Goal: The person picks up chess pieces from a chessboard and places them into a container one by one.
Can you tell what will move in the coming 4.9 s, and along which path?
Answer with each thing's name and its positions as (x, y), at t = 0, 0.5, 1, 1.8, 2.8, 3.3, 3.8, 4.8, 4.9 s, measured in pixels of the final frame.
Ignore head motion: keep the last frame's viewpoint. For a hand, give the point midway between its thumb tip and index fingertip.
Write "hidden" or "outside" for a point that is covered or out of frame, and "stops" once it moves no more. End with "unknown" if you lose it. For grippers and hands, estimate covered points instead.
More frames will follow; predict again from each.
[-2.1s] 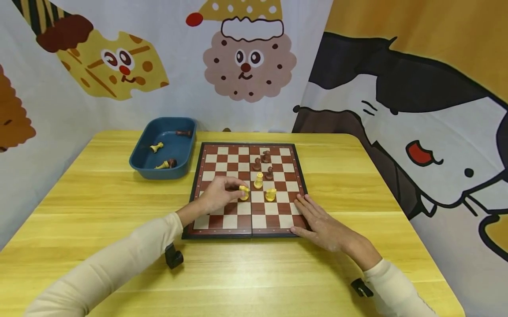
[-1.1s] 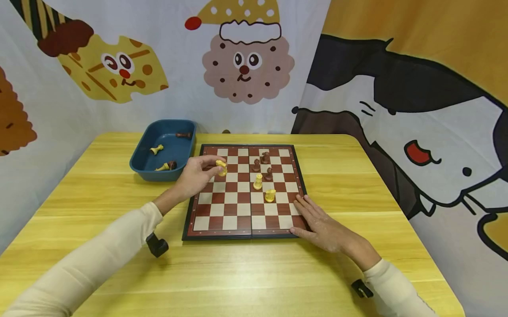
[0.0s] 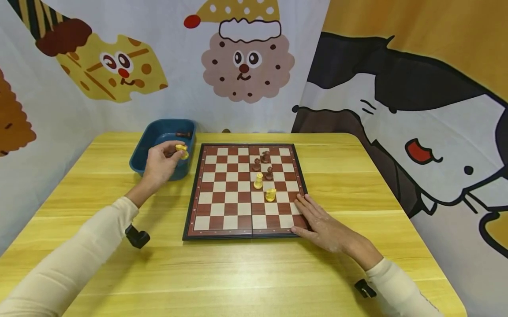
small cream chess piece: (183, 151) (181, 165) stops
cream chess rook: (259, 180) (259, 180) (259, 180) (259, 180) (260, 180) (259, 181) (259, 181) (229, 160) (222, 158)
left hand: (185, 147) (173, 143) (199, 151) (235, 169) (264, 179) (264, 178) (263, 177) (231, 156) (226, 154)

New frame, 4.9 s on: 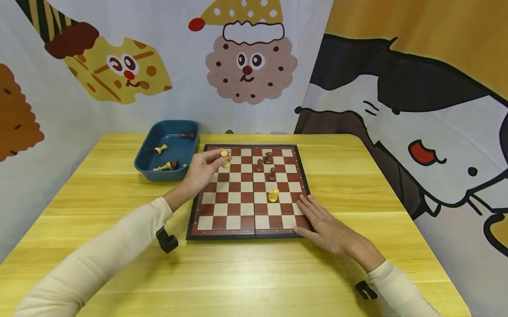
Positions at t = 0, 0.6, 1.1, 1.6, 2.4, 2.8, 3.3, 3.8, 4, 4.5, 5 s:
cream chess rook: (225, 158) (193, 148) (182, 164) stops
dark brown chess pawn: (260, 166) (260, 166) (260, 166) (260, 166) (260, 166) (260, 166) (260, 165) (260, 165) (259, 165) (251, 152) (230, 150)
left hand: (229, 154) (196, 143) (181, 140) (205, 146) (250, 153) (259, 159) (266, 163) (265, 163) (265, 161) (256, 150) (235, 146)

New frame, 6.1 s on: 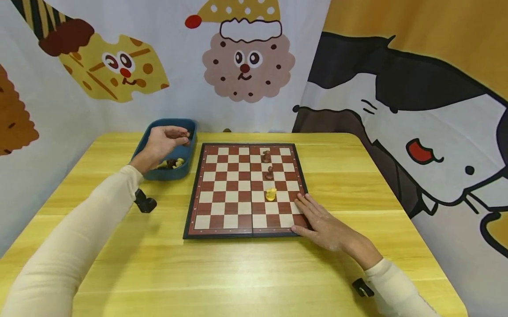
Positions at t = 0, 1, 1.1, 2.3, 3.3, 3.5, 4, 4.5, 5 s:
dark brown chess pawn: (187, 138) hidden hidden (159, 139) stops
dark brown chess knight: (266, 157) (266, 157) (266, 157) (266, 157) (266, 158) (266, 158) (267, 159) (264, 149) (248, 140)
left hand: (188, 136) (177, 125) (178, 122) (236, 131) (269, 153) (271, 153) (272, 155) (270, 144) (254, 137)

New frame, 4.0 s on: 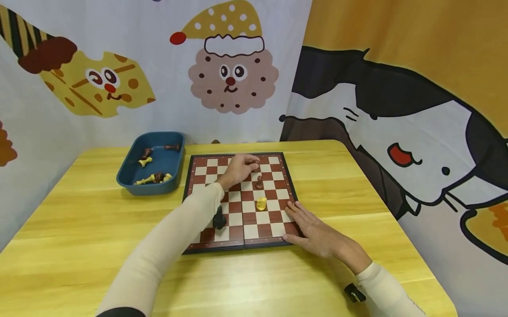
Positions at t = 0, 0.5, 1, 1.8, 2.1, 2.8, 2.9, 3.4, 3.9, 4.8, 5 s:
dark brown chess knight: (256, 167) (252, 158) (236, 150) (188, 148) (172, 151) hidden hidden hidden hidden hidden hidden
left hand: (260, 163) (258, 153) (242, 147) (191, 143) (173, 145) (155, 144) (157, 143) (182, 137) (211, 145) (260, 178) (262, 179)

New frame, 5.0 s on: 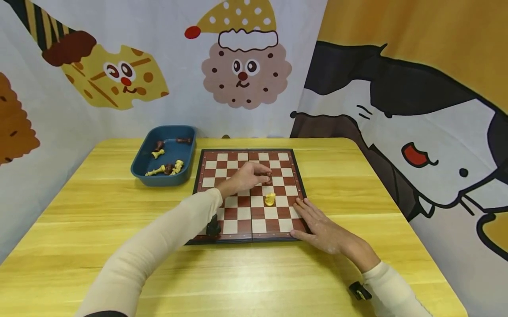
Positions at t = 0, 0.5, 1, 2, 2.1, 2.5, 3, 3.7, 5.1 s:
dark brown chess pawn: (269, 178) (269, 177) (269, 174) (253, 163) (249, 162) (234, 153) (214, 147) (184, 145) hidden
left hand: (272, 175) (273, 174) (272, 171) (256, 160) (253, 158) (237, 149) (216, 142) (184, 140) (186, 146)

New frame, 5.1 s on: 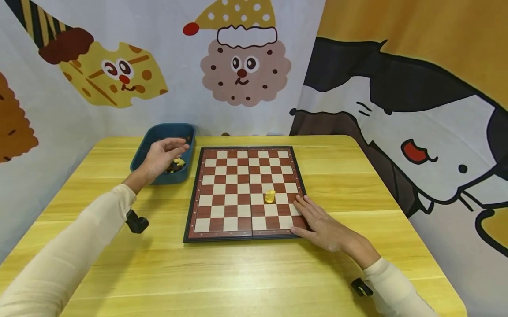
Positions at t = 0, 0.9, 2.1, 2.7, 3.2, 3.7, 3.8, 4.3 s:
cream chess knight: (270, 196) (270, 196) (271, 196) (269, 188) (245, 171) (224, 161) (219, 158) (188, 143)
left hand: (186, 144) (234, 165) (278, 194) (272, 183) (249, 165) (226, 154) (221, 151) (188, 137)

